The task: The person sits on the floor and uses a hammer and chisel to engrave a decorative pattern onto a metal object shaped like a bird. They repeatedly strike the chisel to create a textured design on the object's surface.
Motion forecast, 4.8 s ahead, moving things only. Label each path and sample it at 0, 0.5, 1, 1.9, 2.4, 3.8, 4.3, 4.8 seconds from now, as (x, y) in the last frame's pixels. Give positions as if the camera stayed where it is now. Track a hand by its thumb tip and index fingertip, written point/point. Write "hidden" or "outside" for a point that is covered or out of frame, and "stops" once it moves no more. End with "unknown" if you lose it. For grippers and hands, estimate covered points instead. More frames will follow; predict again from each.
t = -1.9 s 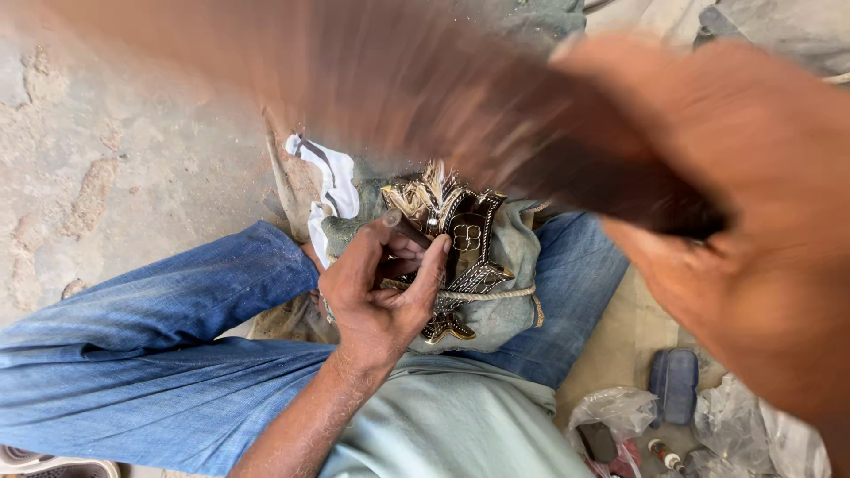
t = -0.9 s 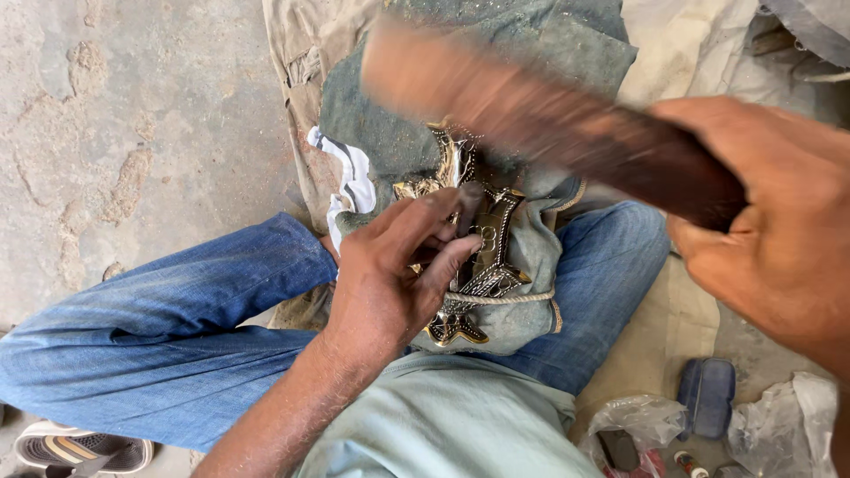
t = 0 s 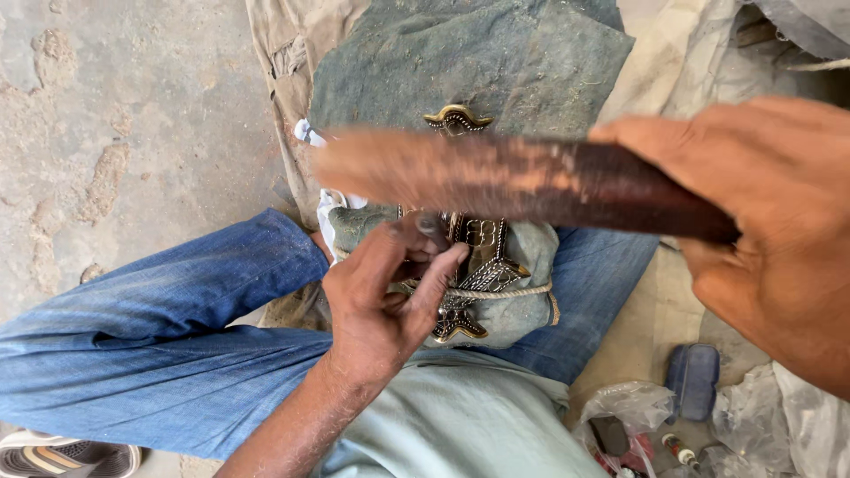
wooden mallet stick: (531, 182) (579, 143) (530, 147) (638, 260) (680, 343) (713, 261) (695, 148) (515, 126)
small metal chisel: (437, 239) (424, 240) (430, 226) (521, 243) (529, 290) (522, 248) (469, 235) (435, 242)
left hand: (460, 250)/(436, 234) (452, 247)/(423, 225) (456, 243)/(422, 223) (513, 269)/(549, 222) (521, 270)/(561, 282) (488, 258)/(535, 228) (472, 262)/(464, 210) (456, 257)/(425, 229)
right hand: (679, 216)/(612, 121) (691, 202)/(636, 109) (631, 195)/(609, 105) (648, 320)/(691, 275) (585, 330)/(609, 337) (601, 328)/(624, 304) (656, 241)/(659, 158) (670, 261)/(618, 148)

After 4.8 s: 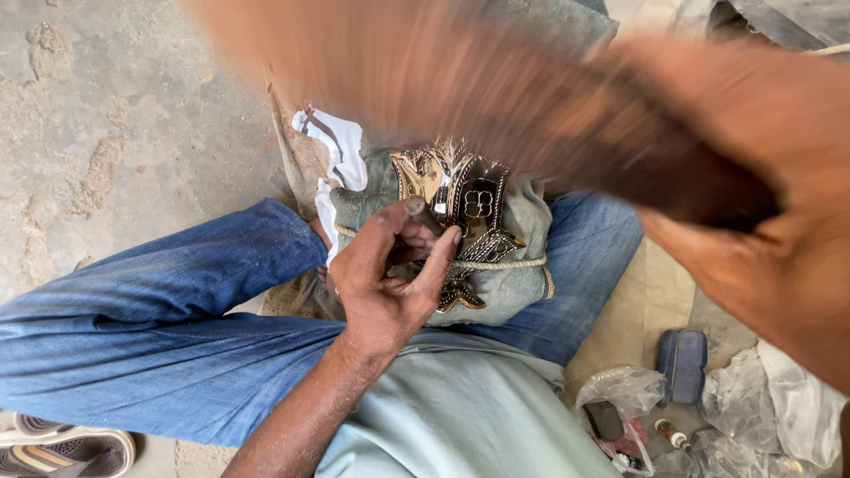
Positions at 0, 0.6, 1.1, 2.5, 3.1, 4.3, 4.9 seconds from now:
wooden mallet stick: (505, 100) (783, 152) (601, 90) (647, 300) (626, 356) (552, 177) (691, 170)
small metal chisel: (432, 223) (453, 184) (465, 196) (518, 262) (520, 278) (448, 218) (498, 213)
left hand: (452, 238)/(421, 210) (469, 217)/(449, 164) (472, 226)/(460, 176) (490, 262)/(533, 247) (501, 254)/(537, 272) (468, 231)/(444, 212) (500, 236)/(515, 188)
right hand: (662, 226)/(606, 114) (674, 184)/(703, 100) (632, 183)/(608, 109) (577, 328)/(600, 317) (570, 326)/(592, 321) (705, 214)/(675, 133) (669, 233)/(688, 211)

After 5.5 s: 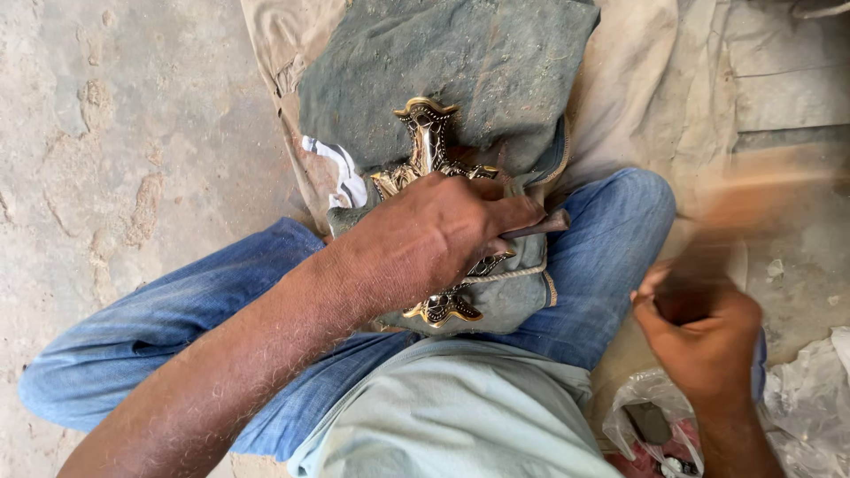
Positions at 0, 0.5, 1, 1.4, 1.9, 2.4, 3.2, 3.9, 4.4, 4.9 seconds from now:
wooden mallet stick: (724, 232) (610, 281) (721, 246) (698, 96) (540, 123) (619, 106) (620, 197) (782, 151) (658, 237) (728, 312)
small metal chisel: (529, 227) (526, 252) (441, 213) (435, 213) (434, 220) (454, 225) (456, 223) (499, 224) (520, 239) (521, 265)
left hand: (511, 251)/(544, 208) (500, 238)/(558, 246) (462, 238)/(445, 196) (457, 234)/(431, 207) (458, 233)/(431, 213) (470, 243)/(452, 208) (468, 241)/(449, 205) (490, 250)/(507, 202) (485, 241)/(542, 219) (500, 254)/(537, 252)
right hand: (633, 293)/(652, 283) (608, 308)/(624, 296) (620, 294)/(640, 286) (698, 189)/(735, 143) (723, 206)/(671, 118) (733, 214)/(727, 146) (747, 219)/(717, 143) (670, 263)/(698, 236) (654, 284)/(671, 261) (604, 282)/(629, 279)

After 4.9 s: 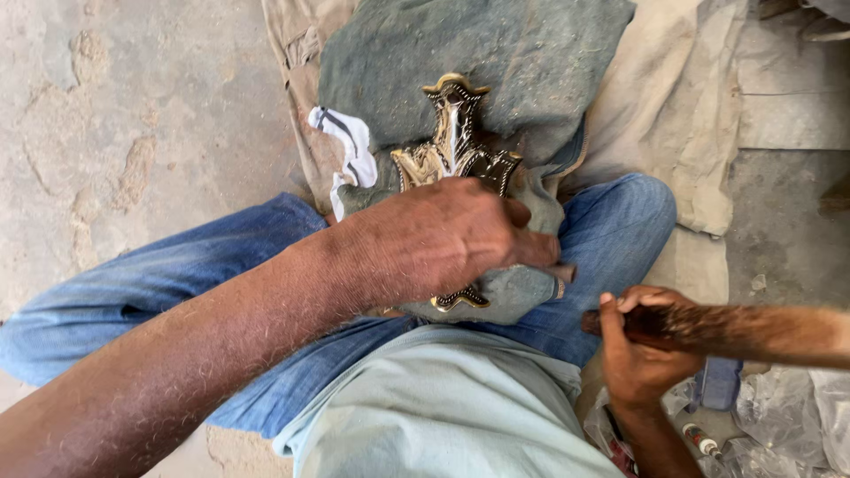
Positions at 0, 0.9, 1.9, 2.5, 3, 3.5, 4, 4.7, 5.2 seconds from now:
wooden mallet stick: (730, 332) (661, 113) (558, 218) (654, 189) (619, 242) (592, 230) (624, 212) (607, 314) (602, 301)
small metal chisel: (542, 267) (461, 226) (414, 258) (449, 206) (445, 240) (446, 228) (448, 216) (269, 195) (260, 176)
left hand: (523, 254)/(558, 255) (474, 245)/(456, 205) (451, 248)/(425, 237) (477, 221)/(450, 198) (467, 238)/(456, 215) (465, 230)/(444, 218) (465, 224)/(442, 207) (287, 201)/(271, 195) (285, 195)/(272, 186)
right hand: (609, 291)/(635, 290) (727, 249)/(723, 179) (711, 260)/(710, 148) (738, 256)/(753, 141) (743, 275)/(722, 178) (738, 283)/(764, 169) (723, 291)/(719, 211) (563, 332)/(586, 317) (564, 331)/(586, 304)

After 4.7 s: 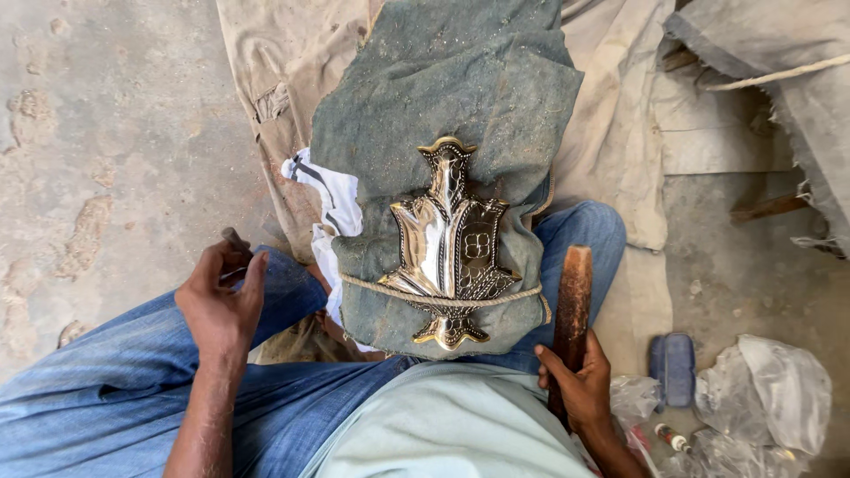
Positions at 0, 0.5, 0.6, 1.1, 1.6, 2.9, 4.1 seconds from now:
wooden mallet stick: (571, 325) (565, 314) (559, 313) (688, 271) (598, 311) (607, 349) (677, 210)
small metal chisel: (240, 252) (235, 237) (269, 229) (530, 182) (556, 224) (545, 256) (538, 183)
left hand: (260, 256)/(242, 252) (262, 253)/(247, 245) (295, 249)/(285, 230) (513, 209)/(546, 160) (538, 214)/(572, 210) (533, 236)/(556, 251) (509, 194)/(556, 158)
right hand: (536, 347)/(553, 330) (537, 346)/(552, 318) (533, 347)/(546, 318) (585, 319)/(612, 289) (535, 334)/(546, 330) (533, 351)/(550, 350) (603, 276)/(634, 226)

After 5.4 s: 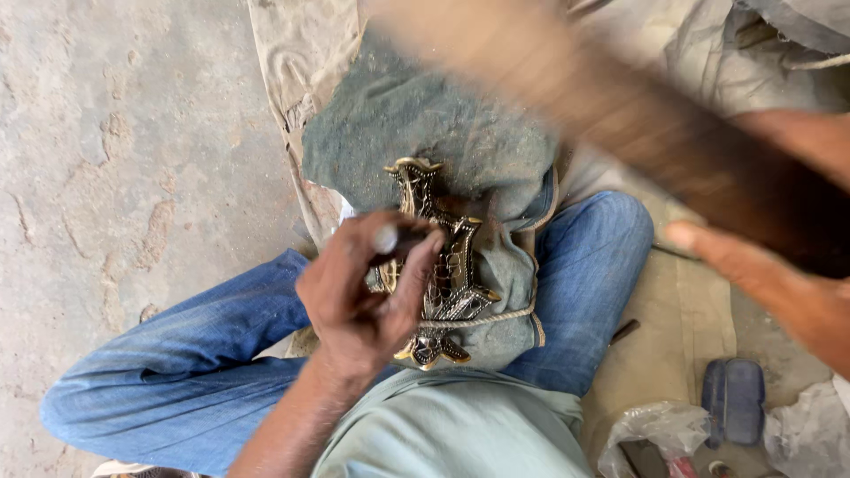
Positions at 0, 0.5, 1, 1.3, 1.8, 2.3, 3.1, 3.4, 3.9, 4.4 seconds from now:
wooden mallet stick: (637, 119) (752, 216) (612, 287) (650, 348) (700, 285) (715, 279) (557, 167) (557, 143) (626, 169) (626, 274)
small metal chisel: (405, 239) (491, 197) (534, 243) (535, 267) (498, 206) (512, 235) (436, 201) (428, 205) (450, 217) (511, 244)
left hand: (440, 239)/(416, 225) (483, 232)/(495, 172) (494, 230)/(552, 222) (520, 246)/(542, 257) (489, 235)/(511, 188) (493, 253)/(534, 219) (448, 233)/(429, 182) (446, 234)/(418, 198) (456, 241)/(450, 196) (489, 256)/(532, 220)
right hand: (707, 239)/(695, 208) (656, 275)/(681, 236) (602, 330)/(623, 316) (571, 352)/(595, 346) (610, 340)/(657, 295) (608, 323)/(643, 295) (633, 203)/(601, 140) (632, 207)/(621, 144) (651, 245)/(675, 208) (617, 333)/(641, 302)

